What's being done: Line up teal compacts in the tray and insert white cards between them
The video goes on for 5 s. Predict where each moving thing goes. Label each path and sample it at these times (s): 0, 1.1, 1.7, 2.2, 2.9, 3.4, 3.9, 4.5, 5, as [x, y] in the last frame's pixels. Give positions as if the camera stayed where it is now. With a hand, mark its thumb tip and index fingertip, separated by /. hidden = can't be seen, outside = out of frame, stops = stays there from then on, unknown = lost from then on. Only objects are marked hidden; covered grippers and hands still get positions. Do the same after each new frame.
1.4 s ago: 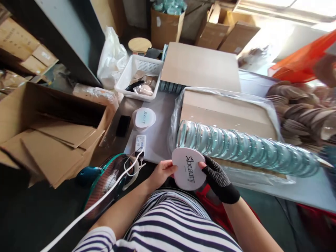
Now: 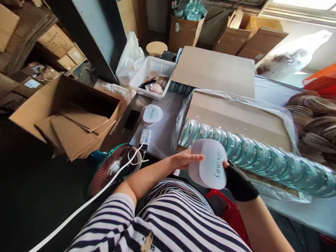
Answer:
stack of white oval cards: [208, 164] [210, 161] outside outside outside outside [332, 165] [321, 151] [325, 153]
white oval card: hidden [231, 165] outside [325, 193] hidden hidden hidden hidden hidden
white oval card: hidden hidden hidden hidden hidden hidden outside [314, 200] [310, 185]
left hand: [202, 160]/[208, 158] [213, 166]/[210, 161] outside [333, 163]/[334, 158] [334, 165]/[335, 161] outside outside/[334, 166] [316, 152]/[313, 145] [320, 154]/[319, 149]
right hand: [222, 160]/[212, 159] [241, 173]/[235, 171] outside [332, 198]/[331, 200] [328, 195]/[318, 193] [318, 189]/[309, 194] outside [330, 211]/[323, 208] [319, 192]/[310, 192]

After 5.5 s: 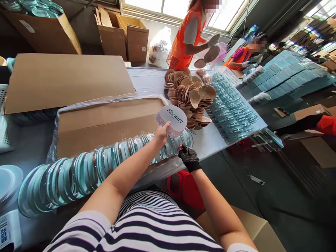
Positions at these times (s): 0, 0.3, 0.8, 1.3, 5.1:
stack of white oval cards: [172, 120] [171, 120] [171, 123] [162, 135] [146, 182]
left hand: [170, 122]/[168, 117] [169, 122]/[168, 118] [170, 125]/[168, 121] [168, 139]/[166, 135] [142, 189]/[146, 175]
right hand: [179, 147]/[178, 149] [177, 151]/[175, 154] [190, 135]/[190, 131] [178, 138]/[182, 128] [203, 246]/[205, 224]

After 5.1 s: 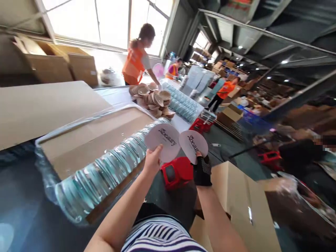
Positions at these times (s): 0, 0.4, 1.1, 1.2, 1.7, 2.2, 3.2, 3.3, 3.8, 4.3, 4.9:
stack of white oval cards: [163, 142] [135, 117] [137, 123] [138, 124] [138, 124] [141, 124] [130, 123] [133, 125] stops
white oval card: [193, 146] [169, 144] [159, 137] [163, 139] [157, 141] hidden hidden hidden hidden hidden hidden
white oval card: hidden hidden hidden hidden hidden hidden [165, 142] [163, 152] [158, 148] [151, 146] hidden
left hand: [163, 144]/[160, 141] [135, 120]/[132, 118] [137, 126]/[136, 123] [137, 126]/[135, 123] [138, 126]/[136, 123] [140, 126]/[139, 123] [130, 127]/[125, 123] [131, 127]/[127, 124] [132, 129]/[129, 126] stops
right hand: [200, 153]/[198, 150] [177, 147]/[174, 148] [168, 139]/[168, 142] [170, 138]/[169, 140] [161, 141]/[160, 142] [154, 141]/[155, 144] [173, 144]/[173, 145] [170, 153]/[170, 154] [166, 150]/[165, 150] [154, 148]/[154, 148] [150, 141]/[148, 145]

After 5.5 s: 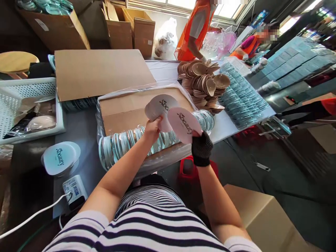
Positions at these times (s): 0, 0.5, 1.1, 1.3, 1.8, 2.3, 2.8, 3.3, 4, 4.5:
stack of white oval cards: [160, 111] [156, 113] [156, 115] [155, 114] [149, 118] [142, 116] [141, 117] [141, 117] [124, 120] [127, 121]
white oval card: [184, 125] [170, 139] hidden hidden hidden hidden hidden hidden hidden hidden
white oval card: hidden hidden hidden hidden [159, 117] [161, 151] [158, 143] hidden hidden hidden
white oval card: hidden hidden hidden hidden hidden hidden hidden hidden [160, 156] [147, 149]
left hand: [163, 116]/[161, 112] [155, 115]/[153, 112] [155, 116]/[154, 112] [155, 116]/[152, 111] [154, 123]/[152, 120] [141, 118]/[137, 113] [141, 118]/[138, 113] [141, 119]/[137, 115] [124, 122]/[121, 118] [127, 125]/[122, 119]
right hand: [193, 131]/[191, 132] [173, 145]/[175, 144] [166, 145]/[163, 146] [165, 141]/[163, 147] [166, 122]/[164, 119] [163, 154]/[165, 151] [159, 145]/[159, 145] [158, 135]/[157, 138] [164, 159]/[168, 156] [148, 158]/[150, 156]

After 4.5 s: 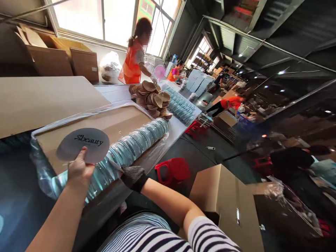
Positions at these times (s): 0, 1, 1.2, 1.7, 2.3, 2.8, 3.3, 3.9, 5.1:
stack of white oval cards: [84, 146] [86, 148] [84, 148] [72, 156] [63, 159] [62, 159] [61, 161] [45, 163] [37, 169]
white oval card: hidden hidden hidden [92, 147] [101, 179] hidden hidden hidden hidden
white oval card: hidden hidden hidden hidden hidden hidden [71, 154] [104, 202] hidden
left hand: [86, 151]/[77, 145] [86, 148]/[81, 146] [85, 148]/[80, 147] [76, 156]/[74, 155] [59, 158]/[52, 155] [59, 159]/[51, 156] [62, 159]/[56, 157] [37, 164]/[29, 161] [35, 168]/[31, 167]
right hand: [119, 176]/[121, 173] [110, 166]/[105, 179] [110, 165]/[116, 171] [105, 153]/[106, 148] [104, 180]/[109, 177] [102, 187]/[101, 187] [89, 153]/[92, 140] [113, 202]/[113, 192] [72, 214]/[76, 214]

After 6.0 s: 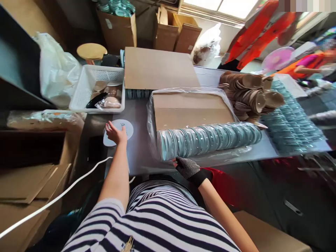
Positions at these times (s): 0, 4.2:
left hand: [127, 127]/[112, 121] [43, 154]/[38, 149]
right hand: [175, 163]/[173, 161] [89, 124]/[95, 105]

